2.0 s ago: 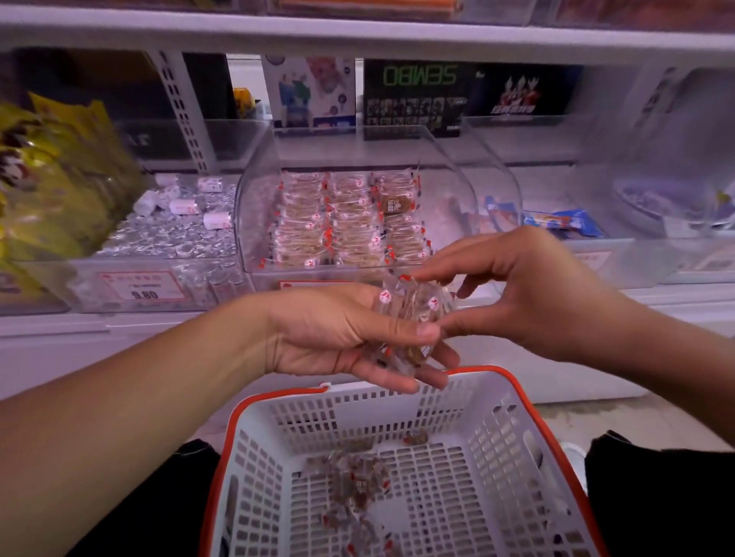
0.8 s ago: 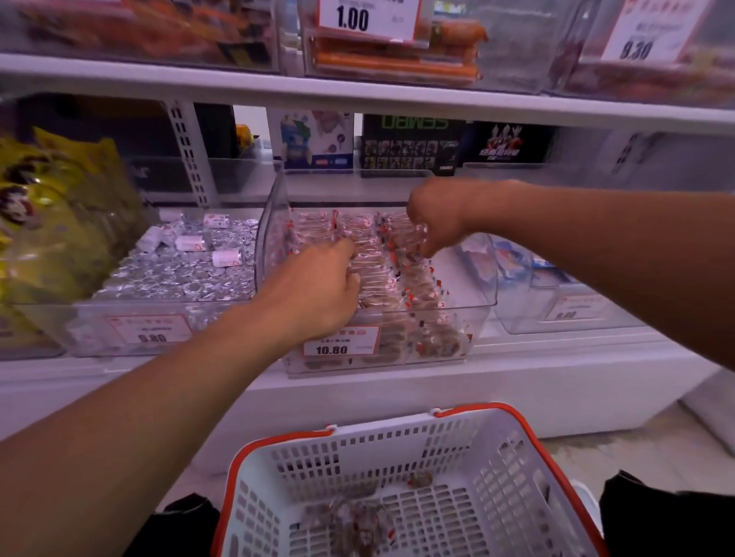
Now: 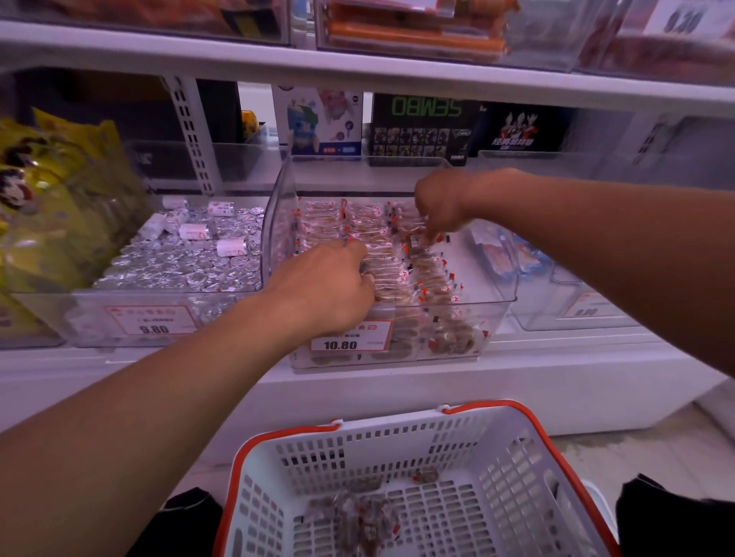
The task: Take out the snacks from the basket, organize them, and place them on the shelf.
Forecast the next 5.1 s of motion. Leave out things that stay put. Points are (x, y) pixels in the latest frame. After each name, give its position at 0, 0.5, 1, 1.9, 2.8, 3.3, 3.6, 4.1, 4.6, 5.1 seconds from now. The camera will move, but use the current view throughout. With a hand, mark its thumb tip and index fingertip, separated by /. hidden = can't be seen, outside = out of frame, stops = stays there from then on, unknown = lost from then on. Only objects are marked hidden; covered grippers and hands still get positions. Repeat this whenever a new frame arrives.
bunch of clear-wrapped brown snacks: (412, 227) (411, 228) (420, 232) (420, 242) hidden hidden hidden hidden hidden hidden
bunch of clear-wrapped brown snacks: hidden hidden hidden hidden (388, 550) (378, 550) (404, 555) (408, 502) (457, 371) (471, 327)
left hand: (371, 273)/(363, 264) (371, 273)/(362, 264) (373, 273)/(364, 264) (397, 307)/(375, 329) outside/(339, 553) outside outside (408, 510)/(405, 521) (428, 405)/(442, 409) (473, 330)/(508, 351)
right hand: (423, 242)/(434, 219) (446, 246)/(403, 210) (420, 242)/(414, 224) (442, 238)/(435, 238) (398, 531)/(420, 535) (377, 538)/(395, 531) (409, 535)/(430, 545) (431, 509)/(421, 490) (510, 409)/(463, 343) (496, 353)/(462, 281)

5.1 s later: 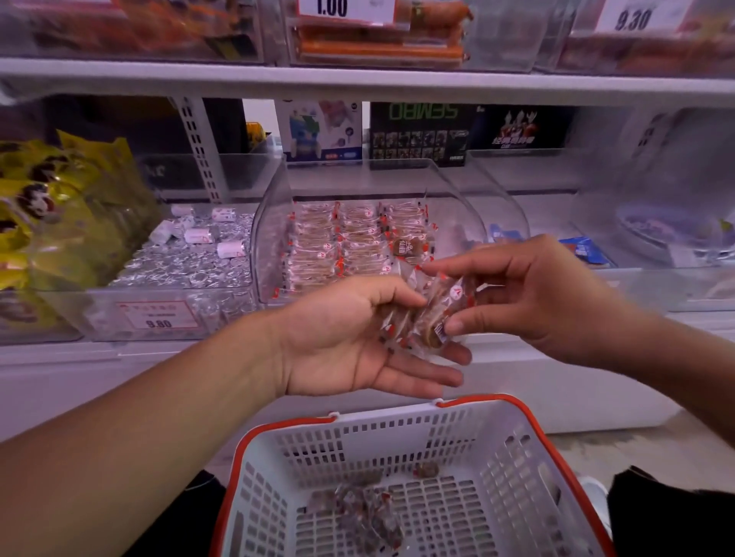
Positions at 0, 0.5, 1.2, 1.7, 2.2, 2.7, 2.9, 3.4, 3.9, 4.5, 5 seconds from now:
bunch of clear-wrapped brown snacks: (425, 310) (416, 330) (408, 238) (409, 245) (408, 246) (413, 254) (413, 254) hidden hidden hidden hidden
bunch of clear-wrapped brown snacks: hidden hidden hidden hidden hidden hidden (356, 511) (356, 511) (371, 497) (373, 511) (399, 497)
left hand: (430, 314)/(469, 335) (433, 415)/(439, 375) (352, 255)/(351, 243) (347, 264)/(339, 272) (350, 266)/(343, 269) (357, 252)/(352, 259) (367, 324)/(344, 345) (357, 520)/(306, 514) (356, 494)/(309, 519) (334, 500)/(337, 507) (397, 474)/(403, 492)
right hand: (452, 335)/(424, 270) (419, 361)/(387, 281) (417, 255)/(428, 224) (420, 262)/(400, 217) (425, 264)/(396, 220) (430, 228)/(417, 227) (447, 258)/(448, 258) (412, 525)/(429, 482) (399, 488)/(415, 489) (392, 543)/(385, 506) (429, 503)/(415, 491)

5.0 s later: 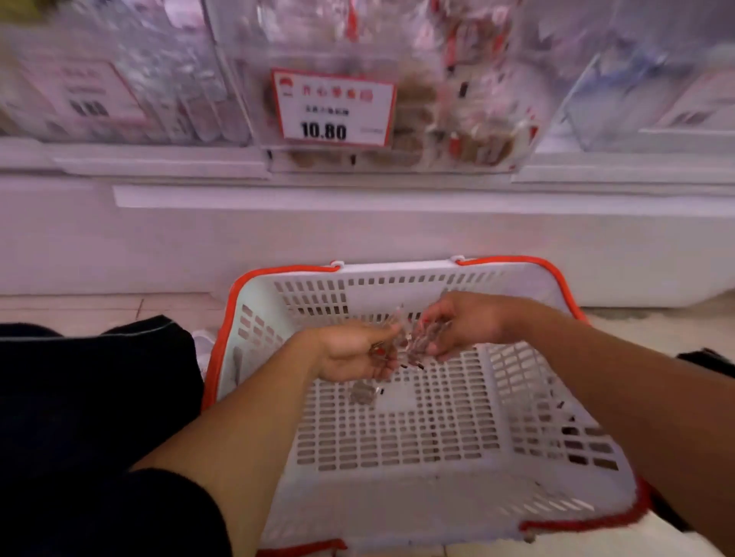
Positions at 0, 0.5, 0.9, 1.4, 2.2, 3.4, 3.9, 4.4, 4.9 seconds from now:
bunch of clear-wrapped brown snacks: (411, 340) hidden hidden hidden hidden outside outside (477, 12) (487, 1)
left hand: (404, 326)/(408, 344) outside/(579, 99) outside/(549, 58) outside outside (374, 7)/outside (381, 24)/(376, 30) (385, 25)/(377, 27) (381, 23)/(374, 38)
right hand: (435, 355)/(421, 344) (547, 119)/outside (489, 96)/outside (475, 6)/outside outside (484, 41)/(491, 6) (498, 33)/(473, 5) (523, 45)/(490, 30) (518, 63)/(524, 10)

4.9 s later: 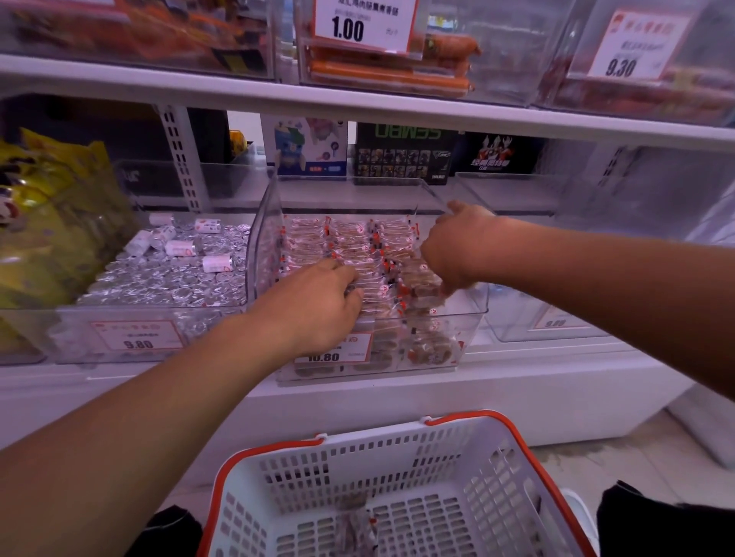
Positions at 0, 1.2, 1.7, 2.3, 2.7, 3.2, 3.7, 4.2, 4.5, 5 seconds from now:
right hand: (444, 296)/(442, 262) (394, 261)/(386, 227) (411, 274)/(406, 240) (427, 309)/(420, 248) (424, 308)/(410, 250) (427, 226)/(430, 226) (422, 243)/(423, 237) (418, 245)/(414, 242) (411, 234)/(409, 234) (433, 290)/(395, 238)

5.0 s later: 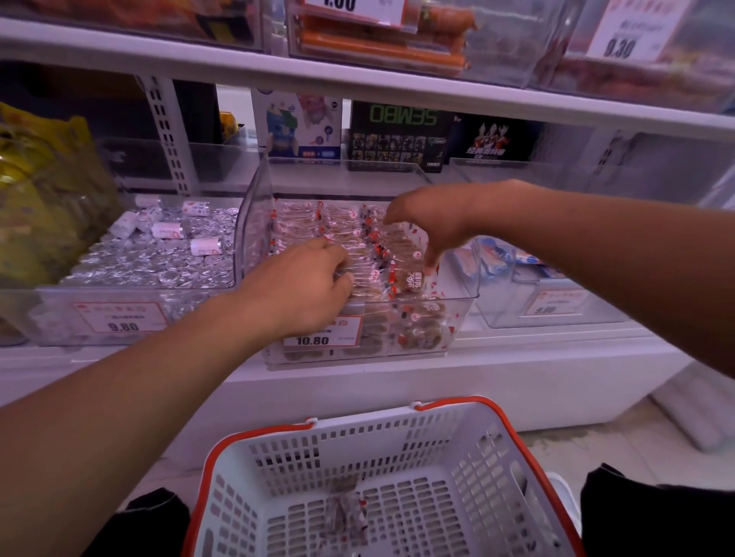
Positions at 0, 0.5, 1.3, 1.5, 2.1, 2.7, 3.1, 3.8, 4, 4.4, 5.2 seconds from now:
bunch of clear-wrapped brown snacks: (346, 512) (346, 512) (349, 524) (352, 521) (373, 509) (439, 357) (451, 324) (461, 359) (447, 330) (437, 310) (422, 238)
left hand: (351, 272)/(345, 269) (353, 441)/(335, 445) outside/(333, 506) outside/(335, 530) (341, 505)/(347, 516) (415, 332)/(411, 356) (408, 319)/(446, 321) (477, 357)/(493, 383) (463, 340)/(487, 349) (471, 311)/(487, 311) (412, 284)/(407, 213)
right hand: (425, 275)/(388, 222) (452, 503)/(430, 499) (350, 522)/(360, 487) (355, 534)/(366, 503) (389, 516)/(384, 499) (462, 374)/(435, 358) (470, 331)/(442, 315) (486, 353)/(453, 310) (503, 280)/(474, 237) (455, 294)/(427, 266) (434, 264)/(415, 226)

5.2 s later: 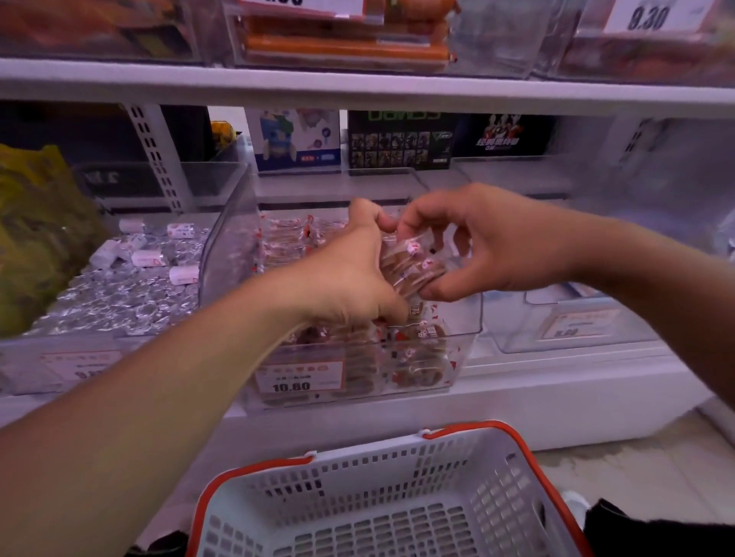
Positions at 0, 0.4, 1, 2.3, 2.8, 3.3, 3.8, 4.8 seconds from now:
clear plastic snack bin with 10.80 price tag: (342, 296) (342, 296) (342, 296) (342, 296) (342, 296) (342, 296) (346, 287) (347, 270)
bunch of clear-wrapped brown snacks: (410, 266) (491, 200) (471, 215) (409, 314) (411, 312) (408, 317) hidden hidden
left hand: (402, 319)/(394, 235) (433, 320)/(422, 296) (415, 299)/(407, 287) (388, 311)/(390, 311) (394, 324)/(393, 310) (366, 288)/(358, 297) (293, 369)/(291, 347) (302, 344)/(306, 321)
right hand: (425, 298)/(401, 254) (497, 230)/(480, 193) (473, 234)/(457, 206) (410, 317)/(408, 294) (411, 325)/(392, 296) (402, 316)/(419, 318) (432, 340)/(415, 338) (429, 317)/(414, 315)

